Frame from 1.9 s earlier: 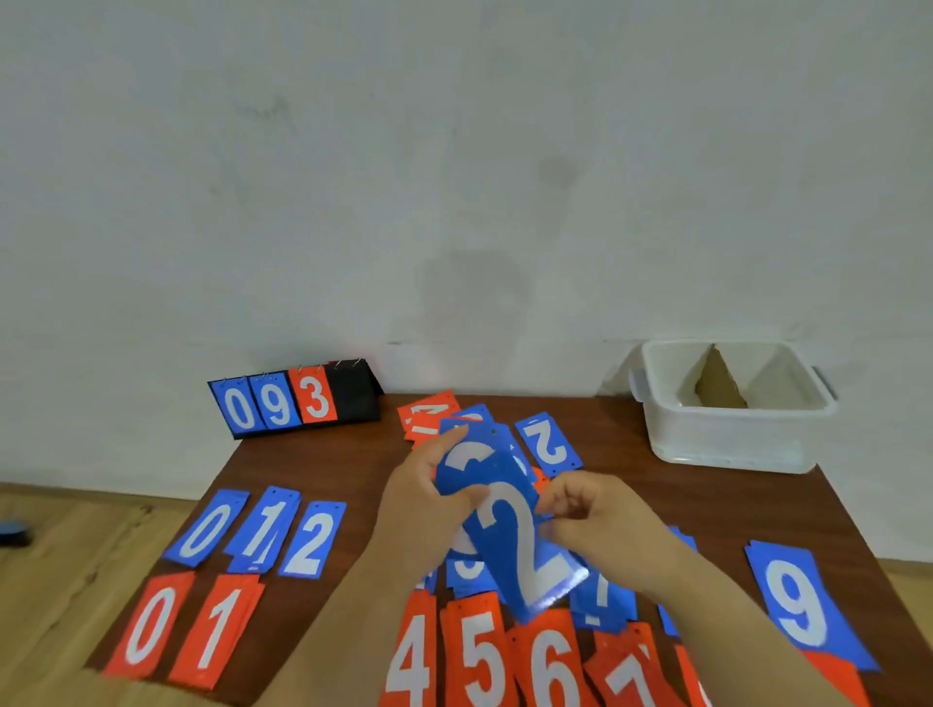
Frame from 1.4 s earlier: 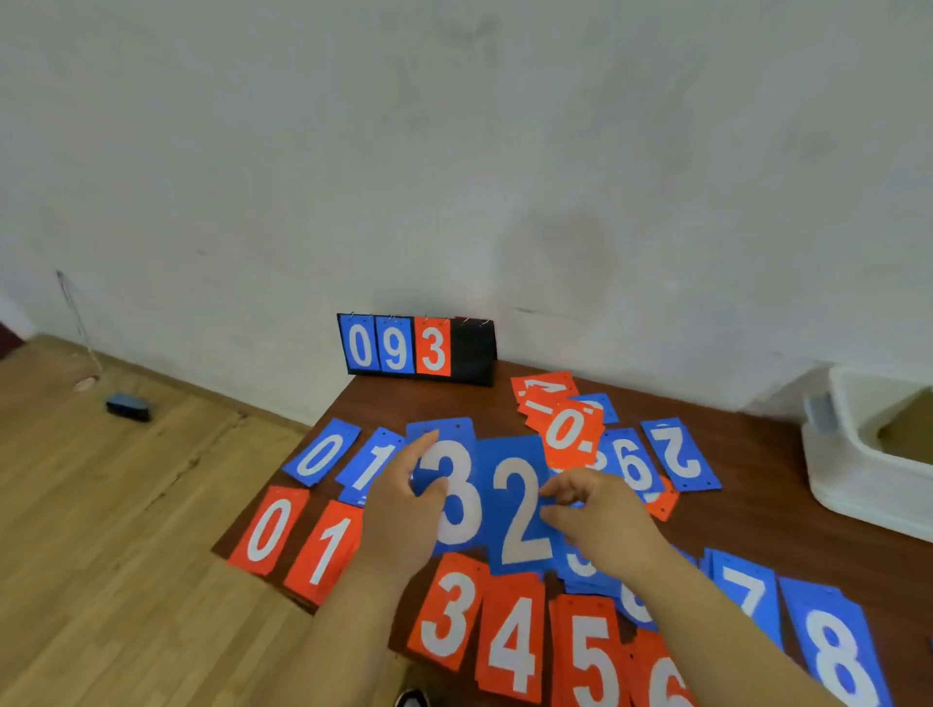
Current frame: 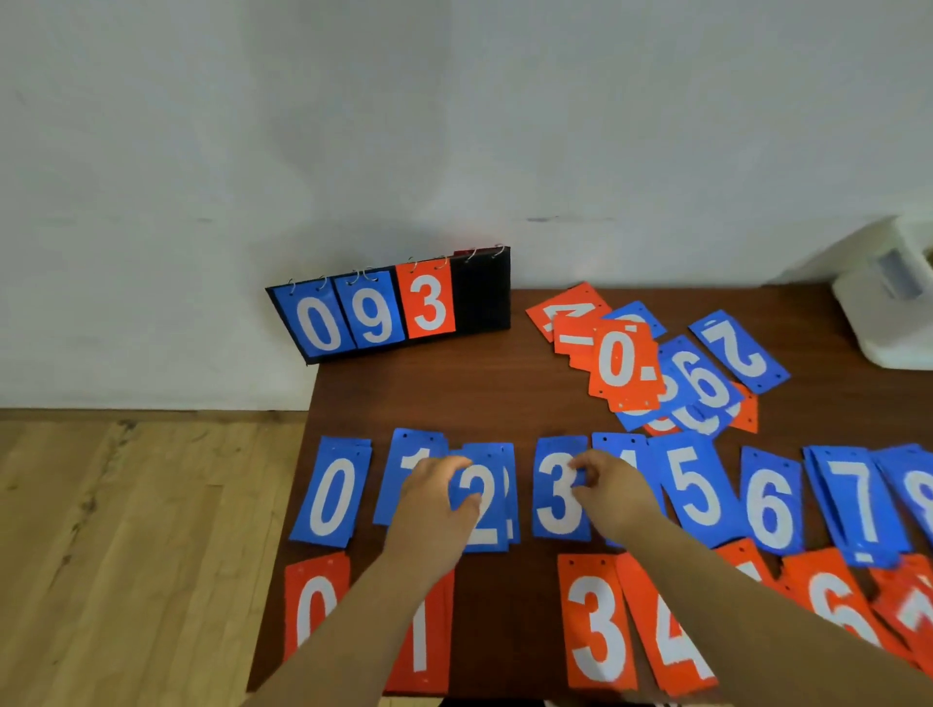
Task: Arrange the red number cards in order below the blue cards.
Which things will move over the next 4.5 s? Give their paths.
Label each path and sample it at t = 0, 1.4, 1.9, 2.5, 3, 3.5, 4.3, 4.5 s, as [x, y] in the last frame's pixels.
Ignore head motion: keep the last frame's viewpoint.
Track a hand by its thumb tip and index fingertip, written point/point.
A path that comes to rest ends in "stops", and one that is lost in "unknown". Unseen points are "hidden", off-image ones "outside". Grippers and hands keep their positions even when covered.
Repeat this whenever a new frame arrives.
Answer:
blue number 2 card: [739, 351] [739, 346] [727, 349] [797, 327] [728, 366] [565, 586] [529, 518] [517, 504]
red number 0 card: [617, 360] [623, 348] [618, 356] [697, 356] [692, 412] [486, 509] [369, 632] [366, 632]
left hand: [478, 487]/[470, 453] [670, 364]/[624, 334] [656, 364]/[606, 322] [687, 362]/[725, 346] [691, 415]/[685, 373] [512, 543]/[500, 504] [355, 625]/[351, 587] [350, 636]/[341, 593]
right hand: [579, 484]/[572, 465] [759, 368]/[763, 350] [746, 371]/[752, 347] [822, 343]/[827, 323] [750, 399]/[756, 380] [619, 576]/[583, 569] [552, 511]/[534, 485] [536, 494]/[516, 471]

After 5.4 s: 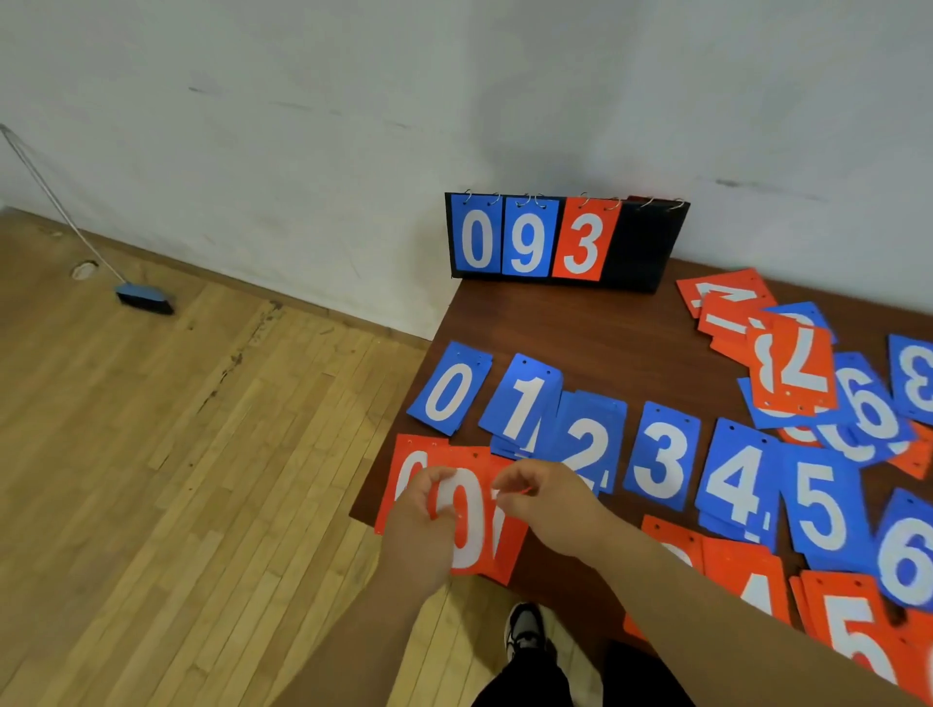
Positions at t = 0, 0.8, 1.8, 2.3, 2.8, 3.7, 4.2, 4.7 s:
red number 0 card: [459, 513] [417, 501] stops
red number 4 card: [725, 292] [725, 292] [732, 294] [738, 284] [843, 249] [610, 394] [520, 473] [603, 469]
blue number 3 card: [914, 378] [914, 378] [922, 369] [925, 368] outside [684, 407] [662, 451] [662, 453]
left hand: [447, 497]/[452, 466] [556, 447]/[533, 402] [741, 296]/[721, 267] [740, 282]/[735, 254] [837, 242]/[844, 222] [624, 422]/[608, 371] [510, 483]/[511, 441] [593, 478]/[600, 441]
right hand: [497, 493]/[493, 487] [666, 463]/[682, 426] [901, 388]/outside [930, 393]/outside outside [717, 436]/[720, 416] [681, 470]/[677, 448] [649, 470]/[639, 456]

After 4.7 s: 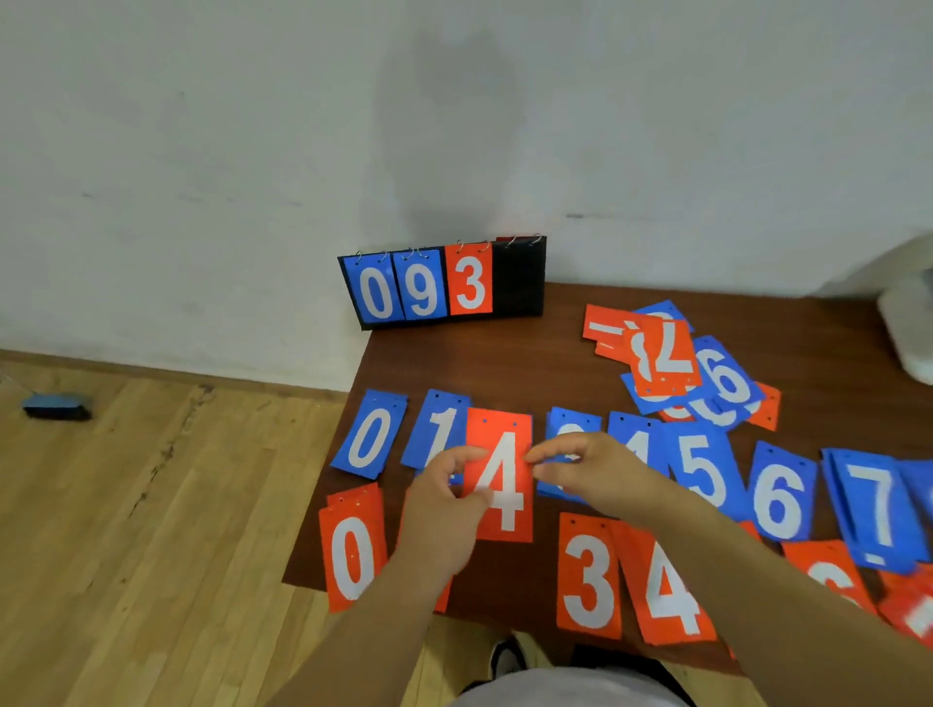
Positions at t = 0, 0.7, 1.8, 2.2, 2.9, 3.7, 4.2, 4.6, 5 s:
red number 4 card: [499, 475] [666, 587] hidden hidden hidden [657, 586] stops
red number 1 card: [609, 327] [609, 327] [609, 327] [612, 330] [601, 306] [704, 292] [546, 380] [406, 515] [431, 539]
blue number 6 card: [723, 375] [723, 375] [723, 375] [714, 368] [801, 327] [776, 345] [641, 408] [506, 463] [514, 482]
left hand: [488, 485]/[485, 450] [627, 581]/[628, 546] [640, 360]/[609, 320] [624, 340]/[611, 297] [592, 301]/[595, 289] [686, 339]/[715, 290] [526, 410]/[534, 375] [384, 550]/[391, 524] [428, 549]/[414, 524]
right hand: [534, 467]/[524, 457] [694, 582]/[682, 565] [743, 392]/[756, 373] [715, 380]/[732, 353] [840, 329]/[831, 320] [858, 358]/[849, 337] [737, 425]/[701, 405] [556, 484]/[535, 472] [550, 508]/[538, 489]

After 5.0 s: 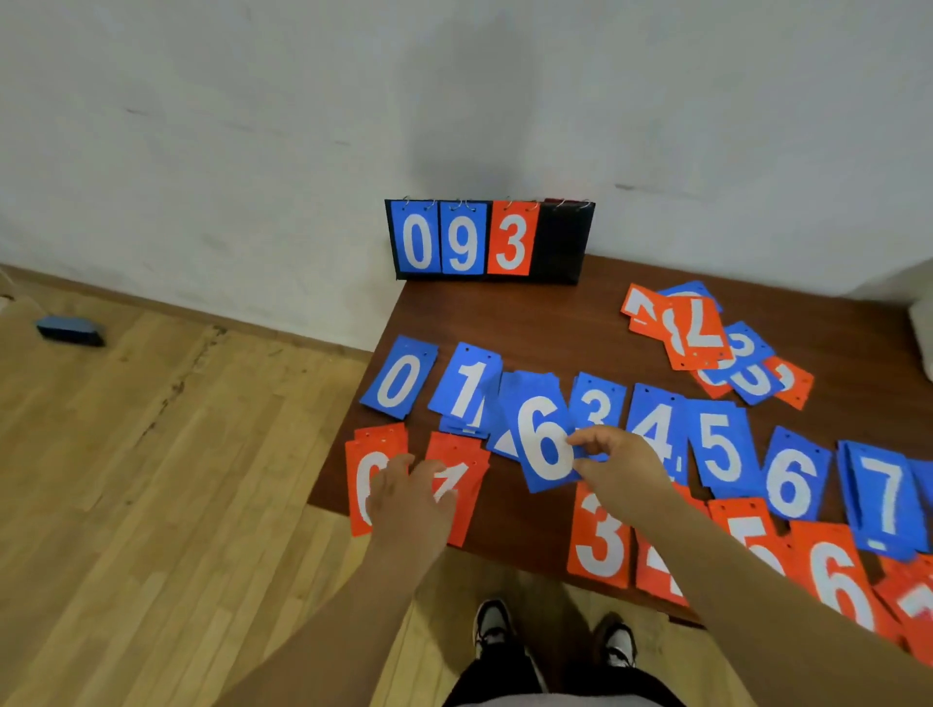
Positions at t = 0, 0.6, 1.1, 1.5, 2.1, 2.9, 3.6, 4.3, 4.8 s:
blue number 6 card: [541, 434] [792, 470] [809, 469] [798, 472] stops
red number 7 card: [701, 328] [701, 328] [701, 328] [701, 328] [705, 326] [712, 323] [794, 297] [804, 227] [838, 212]
blue number 3 card: [739, 348] [739, 348] [739, 348] [739, 348] [738, 346] [758, 346] outside [914, 328] [804, 314]
left hand: [454, 485]/[441, 462] [773, 460]/[785, 442] [811, 460]/[802, 443] [750, 376]/[731, 350] [707, 331]/[699, 286] [701, 292]/[706, 286] [740, 270]/[765, 250] [719, 238]/[744, 196] [760, 264]/[800, 233]
right hand: [578, 458]/[570, 439] [837, 522]/[840, 501] [857, 499]/[856, 486] [858, 415]/[862, 400] [745, 348]/[764, 326] [786, 343]/[786, 333] outside outside [900, 271]/[901, 248]

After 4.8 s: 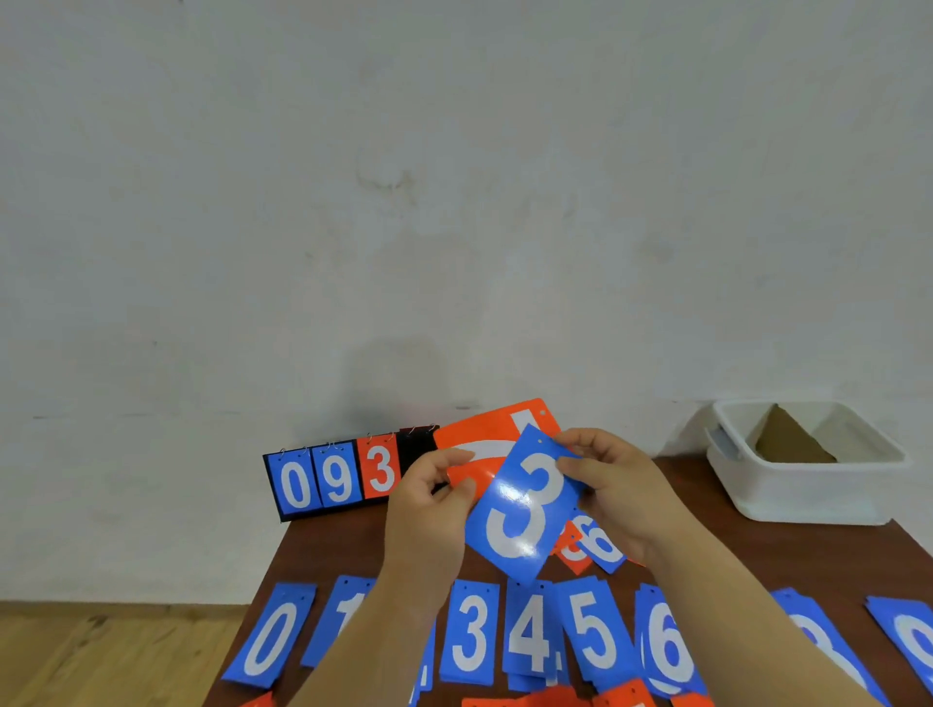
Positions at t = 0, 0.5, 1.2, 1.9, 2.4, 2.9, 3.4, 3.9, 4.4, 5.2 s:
red number 7 card: [488, 442] [476, 481] [319, 486] [252, 632] [293, 626] [525, 590] [762, 620] [880, 692] outside outside
blue number 3 card: [523, 503] [536, 515] [383, 514] [475, 620] [470, 627] stops
left hand: [466, 479]/[475, 457] [478, 483]/[490, 460] [346, 522]/[324, 476] [244, 651]/[240, 616] [285, 638]/[271, 607] [517, 608]/[515, 569] [734, 625]/[752, 601] outside/[882, 682] outside [588, 586]/[557, 557]
right hand: [561, 463]/[556, 449] [535, 456]/[526, 444] [392, 513]/[382, 493] [476, 614]/[469, 590] [440, 615]/[450, 590] [556, 598]/[550, 575] [821, 638]/[806, 611] outside/[921, 660] outside [706, 576]/[701, 543]

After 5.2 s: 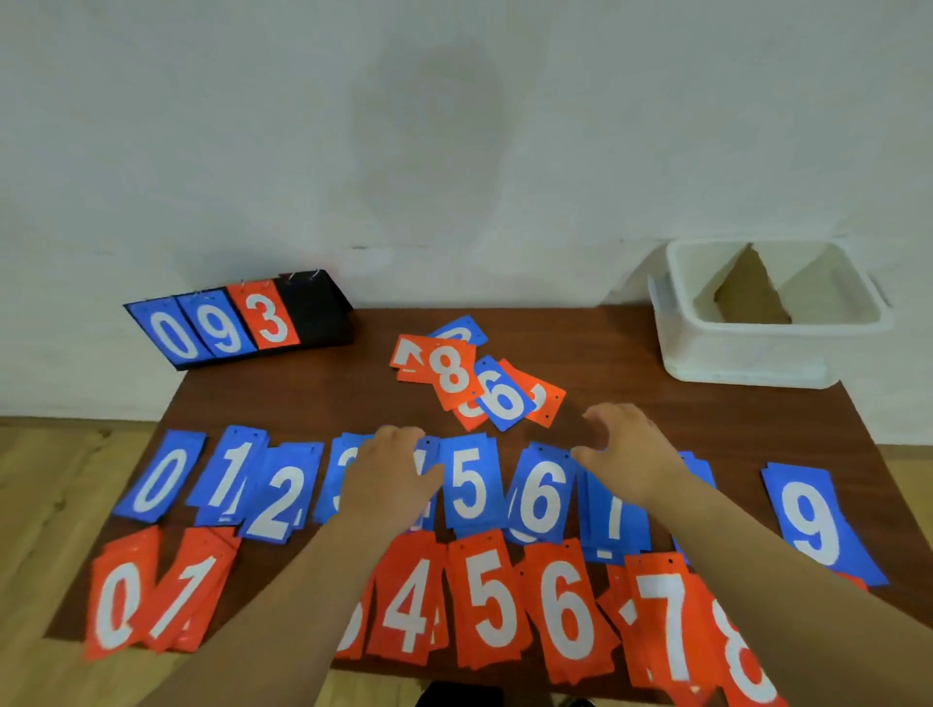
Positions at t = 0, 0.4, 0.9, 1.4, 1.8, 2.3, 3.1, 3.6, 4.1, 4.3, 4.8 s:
red number 2 card: [411, 353] [411, 353] [417, 353] [412, 340] [369, 328] [455, 361] [575, 466] [357, 479] [373, 421] [403, 419] [386, 481]
blue number 6 card: [500, 394] [500, 394] [497, 390] [504, 387] [532, 354] [577, 368] [756, 491] [546, 485] [534, 485] [512, 482] hidden
left hand: [440, 459]/[419, 426] [385, 395]/[367, 368] [416, 361]/[415, 324] [403, 344]/[409, 326] [358, 338]/[366, 318] [444, 392]/[457, 350] [565, 501]/[573, 454] [354, 495]/[333, 456] [367, 441]/[357, 403] [393, 434]/[388, 396] [371, 505]/[363, 467]
right hand: [574, 452]/[586, 415] [502, 399]/[521, 383] [481, 401]/[518, 364] [499, 397]/[527, 357] [537, 364]/[553, 338] [594, 380]/[591, 359] [765, 502]/[765, 476] [555, 488]/[552, 477] [544, 476]/[551, 460] [505, 433]/[503, 423] [411, 466]/[402, 454]

